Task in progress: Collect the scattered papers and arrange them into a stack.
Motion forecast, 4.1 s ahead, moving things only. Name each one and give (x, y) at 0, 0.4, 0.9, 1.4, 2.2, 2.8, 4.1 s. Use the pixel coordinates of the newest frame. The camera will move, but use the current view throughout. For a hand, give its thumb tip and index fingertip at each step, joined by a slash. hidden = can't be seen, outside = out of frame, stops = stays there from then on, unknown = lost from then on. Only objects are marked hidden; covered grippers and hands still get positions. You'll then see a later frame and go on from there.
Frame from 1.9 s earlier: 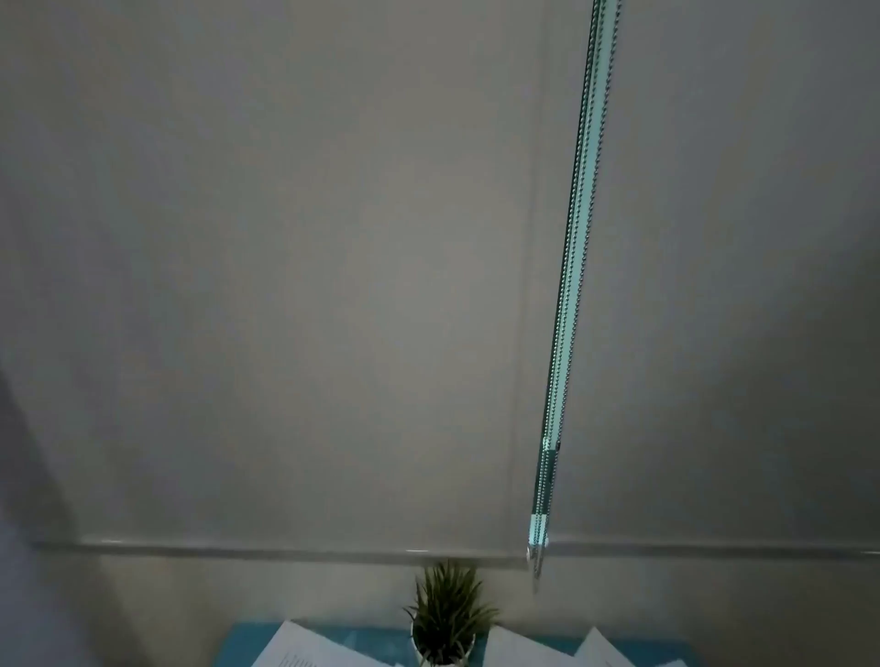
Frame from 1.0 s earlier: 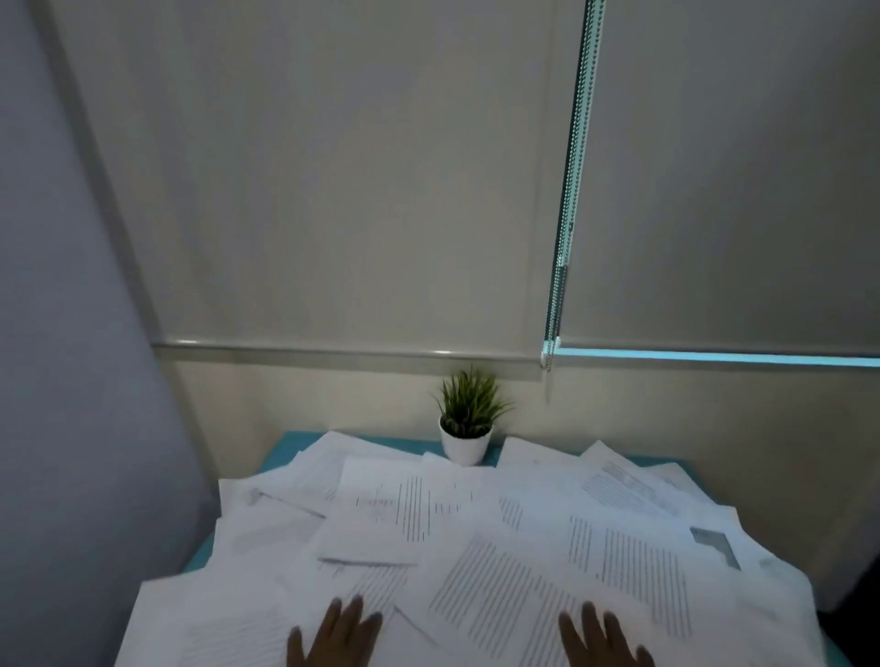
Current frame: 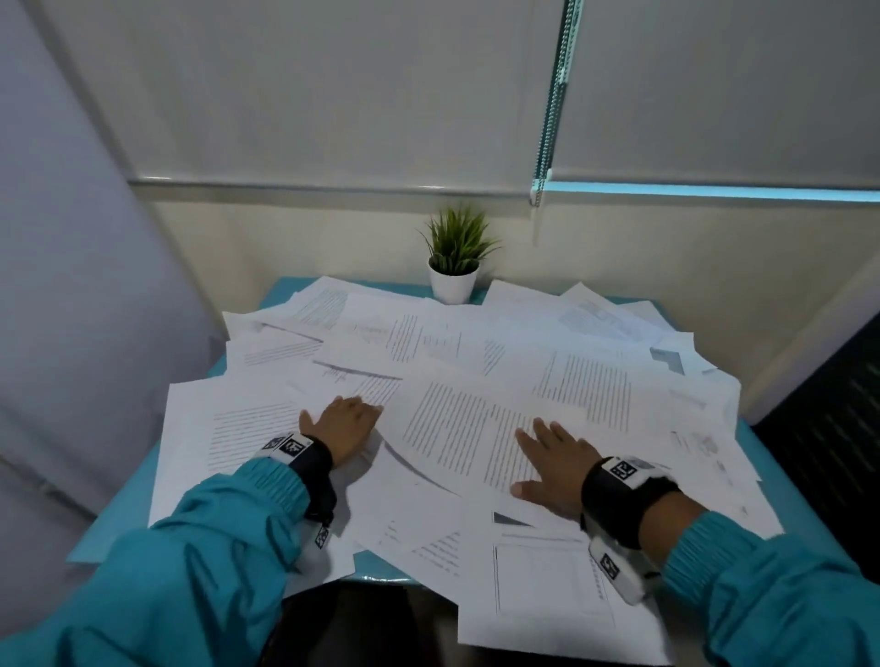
stack of printed papers: (467, 433) (477, 426) (510, 431) (513, 443) (504, 398) (467, 413) (401, 415)
white sheet with short text: (392, 337) (392, 337) (392, 337) (407, 339) (405, 420) hidden hidden
left hand: (380, 414)/(369, 405) (408, 406)/(414, 408) (397, 349)/(366, 348) (374, 346)/(375, 360) (376, 363)/(393, 355) (404, 335)/(423, 339) (363, 395)/(364, 380)
right hand: (507, 486)/(519, 428) (497, 454)/(517, 410) (551, 395)/(548, 396) (553, 410)/(550, 408) (555, 365)/(546, 356) (518, 389)/(511, 379) (476, 351)/(515, 325)

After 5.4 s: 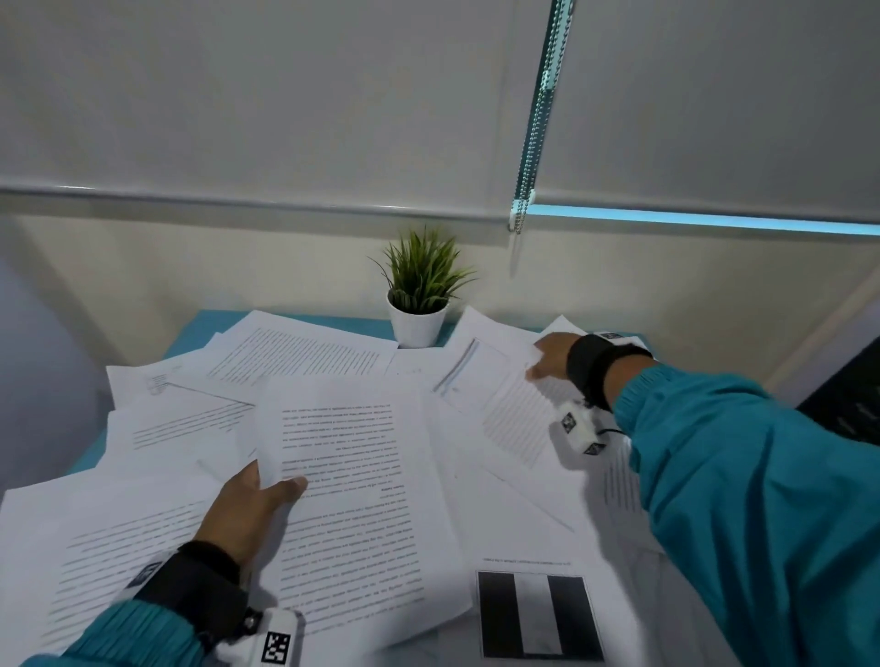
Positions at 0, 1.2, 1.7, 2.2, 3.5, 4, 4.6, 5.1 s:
stack of printed papers: (351, 509) (358, 511) (357, 515) (369, 505) (375, 447) (406, 514) (373, 490) (356, 466)
sheets with blue-lined screenshot: (502, 392) (531, 369) (554, 327) (626, 322) (583, 300) (587, 390) (561, 391) (535, 422)
left hand: (306, 481)/(302, 456) (304, 483)/(306, 462) (305, 489)/(307, 466) (314, 467)/(316, 443) (322, 451)/(334, 438) (397, 583)/(393, 503) (322, 471)/(329, 458) (321, 454)/(318, 434)
right hand: (521, 369)/(541, 338) (577, 337)/(581, 331) (617, 295)/(614, 281) (691, 249)/(684, 240) (637, 321)/(635, 298) (631, 417)/(630, 398) (608, 403)/(605, 384) (581, 423)/(576, 401)

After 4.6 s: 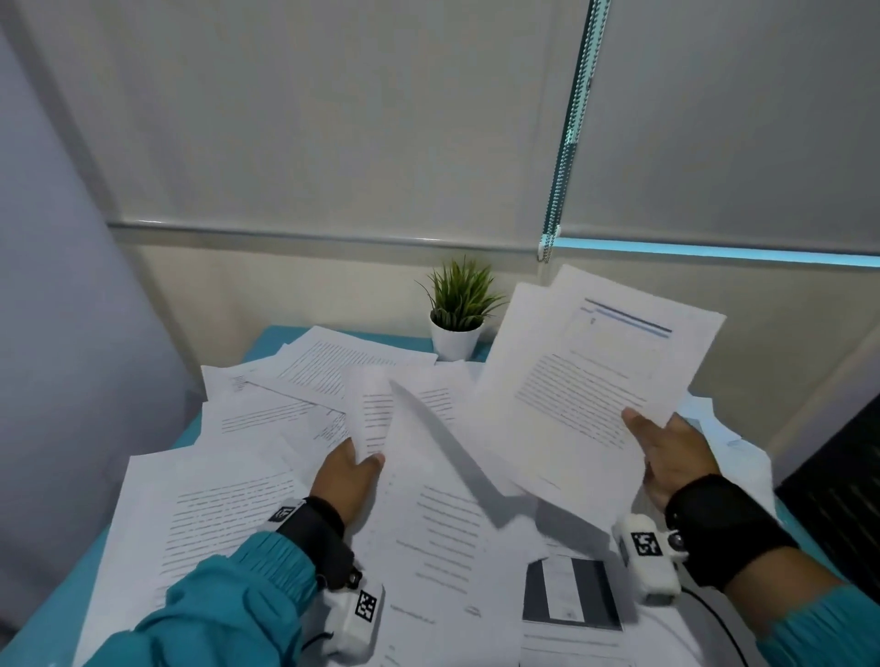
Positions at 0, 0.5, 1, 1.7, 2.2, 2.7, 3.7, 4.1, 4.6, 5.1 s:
stack of printed papers: (419, 474) (406, 451) (432, 467) (471, 460) (479, 507) (443, 487) (432, 489) (438, 490) (437, 478) (423, 481)
sheets with blue-lined screenshot: (584, 392) (561, 418) (527, 431) (532, 452) hidden hidden hidden hidden hidden hidden
sheets with dense paragraphs: (596, 449) (596, 449) (596, 449) (596, 449) (596, 449) (596, 449) (559, 412) (570, 354) (626, 300) (466, 464)
left hand: (378, 454)/(382, 446) (379, 438)/(376, 423) (413, 436)/(425, 425) (404, 429)/(415, 414) (417, 432)/(425, 435) (387, 488)/(395, 466) (388, 481)/(389, 464) (383, 488)/(390, 468) (385, 481)/(391, 453) (406, 464)/(421, 445)
right hand: (624, 400)/(623, 388) (601, 416)/(598, 403) (575, 431)/(571, 417) (589, 438)/(574, 433) (526, 480)/(513, 469) (560, 432)/(579, 410) (575, 437)/(600, 417) (627, 327)/(627, 322) (709, 286)/(715, 308) (580, 357)/(604, 371)

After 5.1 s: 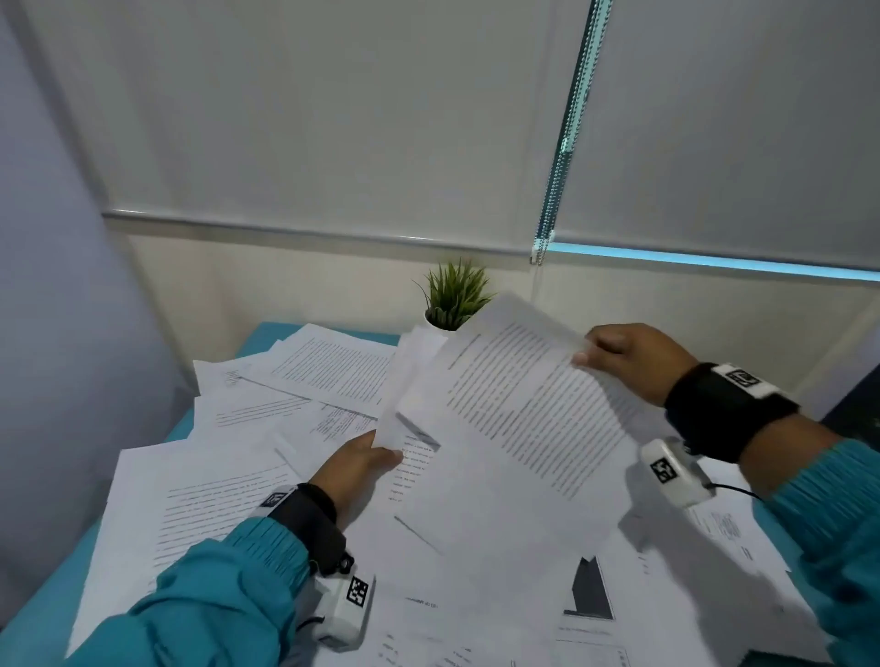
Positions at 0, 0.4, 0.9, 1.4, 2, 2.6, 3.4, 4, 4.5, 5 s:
stack of printed papers: (419, 474) (449, 516) (467, 439) (456, 422) (418, 426) (397, 417) (399, 420) (405, 428) (404, 421) (420, 447)
sheets with dense paragraphs: (523, 413) (479, 359) (520, 406) hidden hidden hidden hidden hidden hidden hidden
sheet with dark-banded figure: (588, 591) (588, 591) (588, 591) (588, 591) (588, 591) (561, 516) (554, 495) (622, 403) (517, 474) (534, 471)
left hand: (404, 457)/(417, 440) (418, 450)/(420, 436) (400, 434)/(402, 420) (411, 456)/(415, 427) (380, 453)/(374, 427) (352, 442)/(351, 416) (353, 442)/(351, 417) (357, 459)/(362, 433) (398, 439)/(403, 426) (397, 436)/(393, 416)
right hand: (574, 355)/(597, 369) (546, 319)/(557, 347) (578, 400)/(571, 415) (527, 400)/(532, 408) (584, 524)/(622, 498) (621, 449)/(621, 443) (607, 440)/(611, 427) (693, 383)/(695, 359) (585, 451)/(587, 422) (597, 429)/(592, 413)

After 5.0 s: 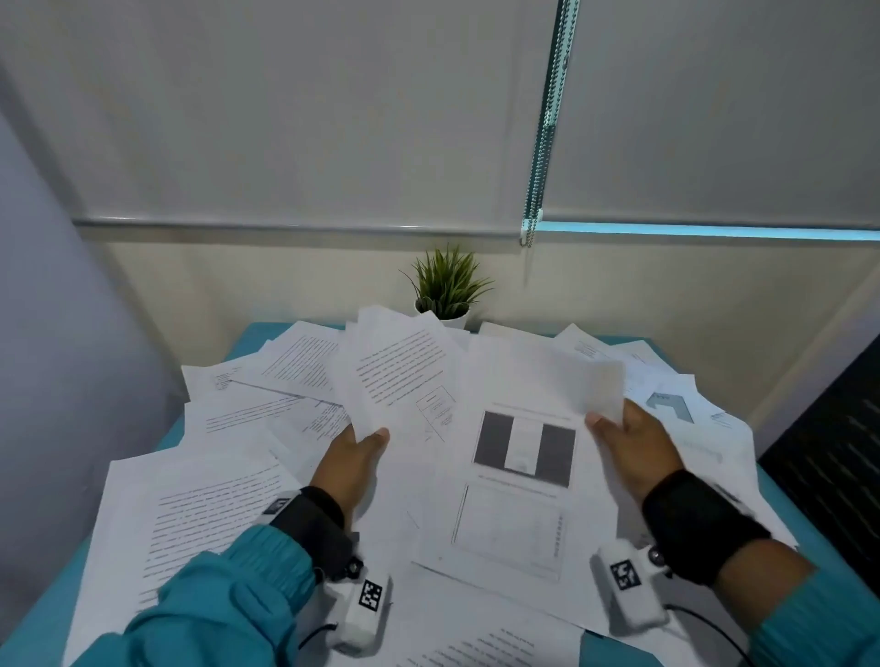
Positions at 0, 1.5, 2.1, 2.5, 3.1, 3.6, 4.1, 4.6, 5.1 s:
stack of printed papers: (413, 440) (475, 475) (464, 468) (414, 465) (416, 479) (418, 471) (405, 474) (402, 478) (413, 473)
sheet with dark-banded figure: (523, 461) (490, 516) hidden hidden hidden hidden hidden hidden hidden
sheet with text and table: hidden hidden hidden (536, 407) (535, 393) (551, 307) (506, 484) (509, 498) (571, 426)
left hand: (387, 431)/(383, 411) (428, 399)/(415, 380) (410, 424)/(427, 423) (372, 464)/(376, 452) stops
right hand: (591, 412)/(586, 396) (543, 423)/(536, 425) (523, 447)/(517, 427) (590, 433)/(614, 424) (591, 413)/(596, 419) (618, 216)/(623, 207) (497, 378)/(501, 373) (526, 449)/(566, 451) (626, 391)/(626, 396)

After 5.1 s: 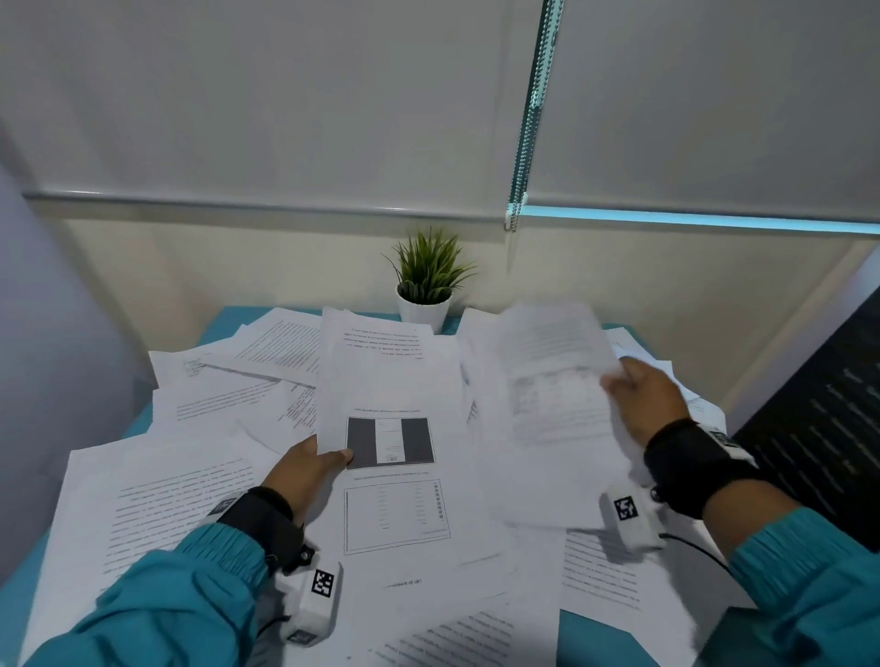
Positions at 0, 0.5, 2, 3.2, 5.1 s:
stack of printed papers: (395, 461) (391, 462) (406, 441) (404, 450) (402, 449)
sheet with text and table: (553, 413) (474, 416) hidden hidden hidden
sheet with colorful chart: hidden hidden (568, 505) (553, 339) (402, 449)
left hand: (350, 456)/(356, 442) (351, 447)/(357, 438) (353, 431)/(353, 425) (357, 442)/(359, 434) (360, 443)/(365, 434)
right hand: (608, 377)/(607, 382) (531, 397)/(527, 387) (638, 448)/(642, 451) (647, 288)/(640, 285) unknown

